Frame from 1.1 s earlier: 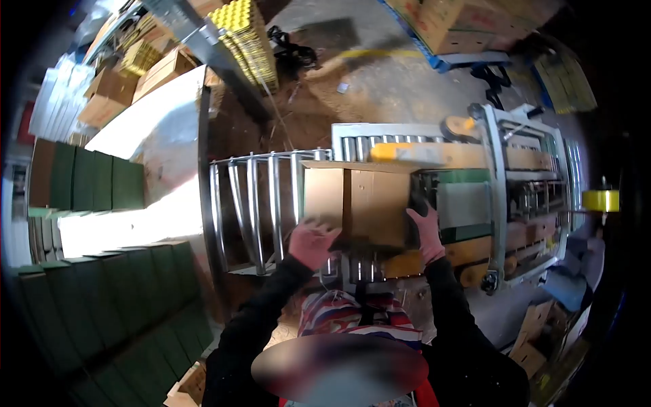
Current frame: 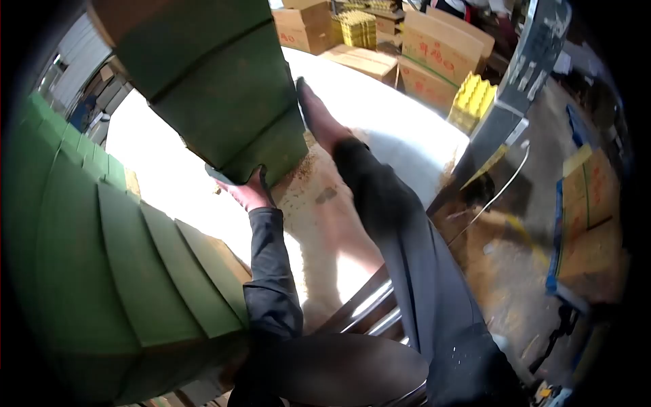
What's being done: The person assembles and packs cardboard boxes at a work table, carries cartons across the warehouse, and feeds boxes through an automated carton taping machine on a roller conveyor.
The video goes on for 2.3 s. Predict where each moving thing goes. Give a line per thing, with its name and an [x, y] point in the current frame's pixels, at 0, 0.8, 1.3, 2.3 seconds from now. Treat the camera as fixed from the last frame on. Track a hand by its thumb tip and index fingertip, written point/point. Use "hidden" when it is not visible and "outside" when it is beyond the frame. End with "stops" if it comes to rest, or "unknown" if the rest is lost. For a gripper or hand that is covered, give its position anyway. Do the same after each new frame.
stack of green cardboard boxes: [236, 117] outside hidden hidden
right hand: [299, 95]/[301, 89] [539, 357]/[533, 306] unknown

